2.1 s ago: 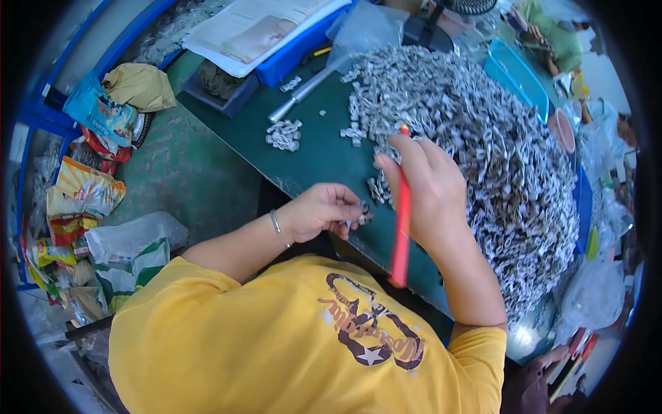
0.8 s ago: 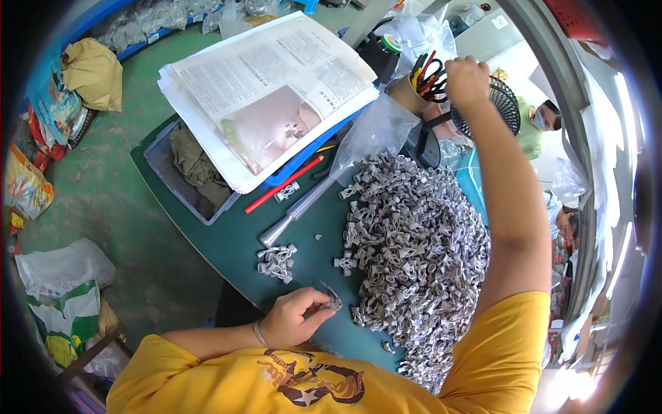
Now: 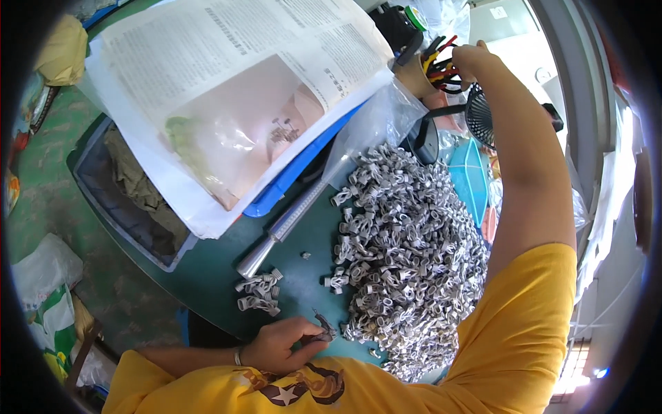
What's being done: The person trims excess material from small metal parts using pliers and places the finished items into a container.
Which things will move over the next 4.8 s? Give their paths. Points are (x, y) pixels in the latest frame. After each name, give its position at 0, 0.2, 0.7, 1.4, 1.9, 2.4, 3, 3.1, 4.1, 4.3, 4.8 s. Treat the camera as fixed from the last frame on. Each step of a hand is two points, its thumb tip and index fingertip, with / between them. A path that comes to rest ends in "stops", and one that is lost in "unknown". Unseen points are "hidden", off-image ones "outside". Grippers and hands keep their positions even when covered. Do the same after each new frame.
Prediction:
green-handled cutting pliers: (439, 75) (443, 74) (469, 56) (422, 340) (410, 372) (439, 381) (427, 392) (440, 388) (476, 371) (471, 381) (469, 375)
small bunch of silver metal parts: (324, 330) (324, 332) (322, 328) hidden hidden (329, 294) (492, 208) (499, 195) (495, 182) hidden hidden
left hand: (325, 346)/(322, 335) (327, 347)/(325, 335) (323, 340)/(319, 329) (385, 396)/(397, 360) (396, 400)/(396, 393) (323, 297)/(332, 284) (511, 199)/(504, 201) (516, 184)/(506, 190) (507, 184)/(500, 174) (502, 184)/(495, 174) (507, 165)/(497, 159)
right hand: (467, 90)/(465, 72) (473, 88)/(469, 75) (519, 62)/(513, 60) (404, 383)/(420, 380) (373, 378)/(453, 355) (409, 377)/(426, 370) (422, 381)/(430, 381) (435, 378)/(442, 378) (473, 380)/(479, 361) (467, 384)/(474, 368) (465, 379)/(470, 363)

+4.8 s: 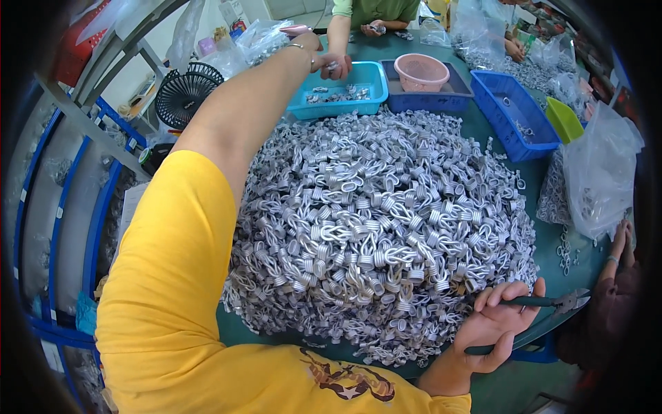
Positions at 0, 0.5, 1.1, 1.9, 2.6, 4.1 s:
green-handled cutting pliers: (541, 307) (538, 285) (538, 292) (534, 301) (309, 341) (253, 328)
curved silver metal casting: hidden hidden hidden hidden (208, 321) (231, 349)
linked silver metal castings: hidden hidden hidden hidden (221, 329) (213, 314)
left hand: (318, 39)/(318, 48) (318, 34)/(332, 48) (316, 42)/(331, 44) (317, 30)/(318, 38) (215, 321)/(209, 313) (227, 353)/(223, 346)
right hand: (515, 333)/(541, 273) (524, 331)/(533, 261) (516, 332)/(534, 261) (509, 334)/(532, 262) (295, 372)/(293, 330) (250, 357)/(248, 331)

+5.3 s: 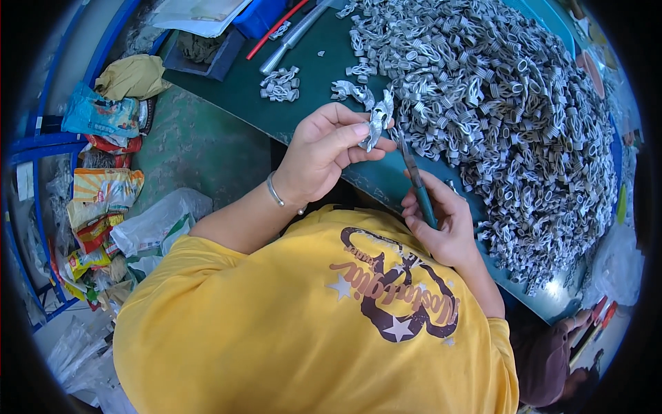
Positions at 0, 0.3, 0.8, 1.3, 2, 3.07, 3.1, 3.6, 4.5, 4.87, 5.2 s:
green-handled cutting pliers: (414, 174) (413, 177) (413, 173) (413, 174) (399, 186) (402, 192) (402, 192) (457, 165) (445, 176) (444, 164) (438, 180)
curved silver metal casting: (373, 132) (385, 127) (384, 124) (387, 125) (386, 137) (386, 147) (386, 147) (395, 163) (395, 180) (399, 172) (388, 148)
left hand: (357, 125)/(369, 121) (369, 136)/(372, 130) (377, 142)/(377, 127) (373, 140)/(375, 127) (377, 131)/(375, 128) (380, 137)/(376, 138) (380, 137)/(376, 138) (387, 151)/(390, 153) (395, 171)/(391, 172) (395, 171)/(393, 168) (386, 160)/(391, 136)
right hand: (410, 218)/(411, 173) (413, 216)/(412, 169) (416, 210)/(419, 157) (419, 211)/(423, 152) (403, 239)/(384, 180) (411, 245)/(384, 191) (412, 245)/(384, 191) (412, 188)/(437, 154) (409, 199)/(427, 171) (408, 188)/(429, 165) (439, 201)/(449, 161)

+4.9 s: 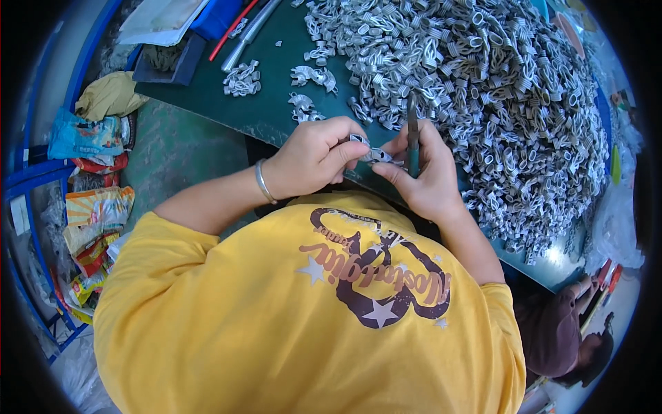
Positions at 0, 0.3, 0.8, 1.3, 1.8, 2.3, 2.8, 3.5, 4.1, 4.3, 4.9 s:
green-handled cutting pliers: (413, 135) (408, 152) (413, 153) (401, 156) (397, 160) (405, 159) (388, 152) (376, 155) (377, 158) stops
curved silver metal casting: (366, 149) (349, 125) (352, 133) (350, 122) (350, 128) (340, 118) (345, 116) (343, 121) (343, 121) (344, 125) (343, 133)
small silver metal piece: hidden hidden hidden (373, 109) (368, 109) (343, 100) (344, 92) (343, 99) (344, 105) (345, 107) (352, 109)
left hand: (361, 148)/(360, 145) (349, 138)/(350, 113) (347, 142)/(351, 122) (347, 131)/(341, 112) (351, 144)/(350, 112) (345, 126)/(342, 102) (336, 114)/(336, 95) (337, 124)/(333, 113) (346, 129)/(339, 134) (349, 137)/(338, 140) (338, 118)/(339, 132)
right hand: (378, 164)/(397, 137) (414, 174)/(417, 130) (439, 175)/(424, 121) (416, 184)/(413, 135) (403, 190)/(401, 143) (392, 180)/(392, 142) (391, 191)/(392, 146) (386, 191)/(388, 144) (387, 189)/(392, 138) (387, 191)/(390, 142) (386, 195)/(378, 151)

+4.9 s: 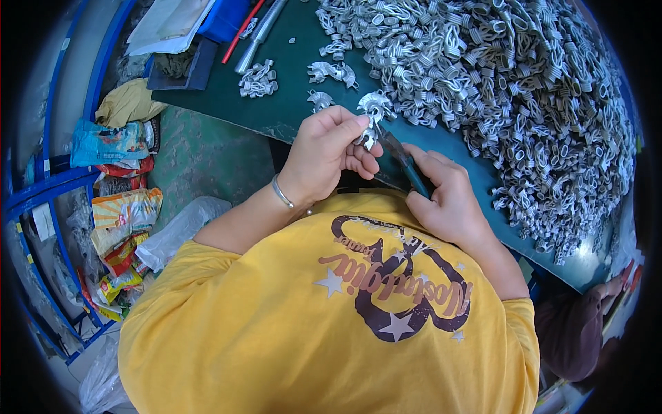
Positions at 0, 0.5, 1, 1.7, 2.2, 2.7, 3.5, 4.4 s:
green-handled cutting pliers: (403, 159) (416, 145) (407, 149) (399, 143) (401, 143) (440, 118) (514, 129) (538, 139)
curved silver metal casting: (367, 130) (363, 138) (360, 147) (357, 142) (357, 142) (378, 151) (333, 114) (396, 118)
small silver metal piece: (374, 105) (376, 115) hidden hidden hidden (403, 141) (469, 138) (522, 127)
left hand: (361, 115)/(362, 129) (364, 116)/(357, 131) (364, 128)/(359, 140) (356, 124)/(357, 135) (355, 124)/(357, 134) (375, 134)/(380, 152) (317, 114)/(329, 118) (388, 111)/(400, 111)
right hand: (415, 194)/(405, 148) (448, 172)/(433, 113) (442, 180)/(427, 118) (438, 169)/(419, 118) (430, 177)/(419, 127) (403, 161)/(417, 108) (469, 151)/(497, 120) (538, 140)/(535, 106)

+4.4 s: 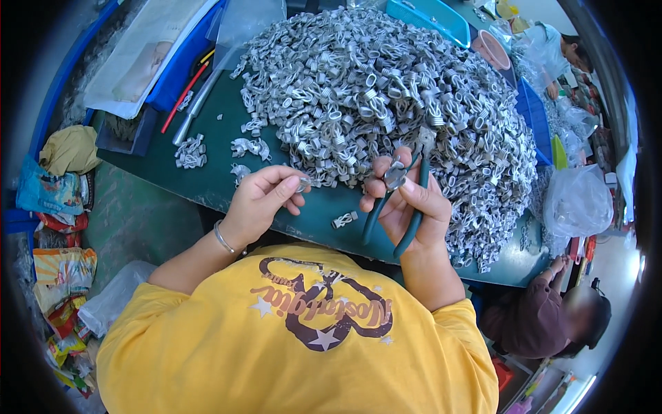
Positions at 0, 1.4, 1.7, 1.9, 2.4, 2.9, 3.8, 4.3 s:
green-handled cutting pliers: (410, 181) (541, 93) (470, 174) (390, 188) (346, 198) (328, 213) (319, 174) (338, 181)
curved silver metal casting: (301, 184) hidden hidden hidden (265, 170) hidden hidden hidden
linked silver metal castings: (240, 173) hidden hidden hidden hidden (246, 184) (286, 211) (278, 192)
left hand: (294, 180)/(305, 178) (271, 179)/(270, 171) (269, 176)/(271, 173) (257, 163)/(259, 159) (245, 160)/(250, 160) (253, 191)/(244, 170) (279, 223)/(274, 208) (271, 204)/(273, 212)
right hand: (408, 182)/(407, 157) (544, 91)/(526, 57) (448, 208)/(445, 143) (371, 241)/(363, 187) (342, 237)/(334, 194) (333, 240)/(323, 203) (295, 214)/(303, 179) (322, 209)/(326, 172)

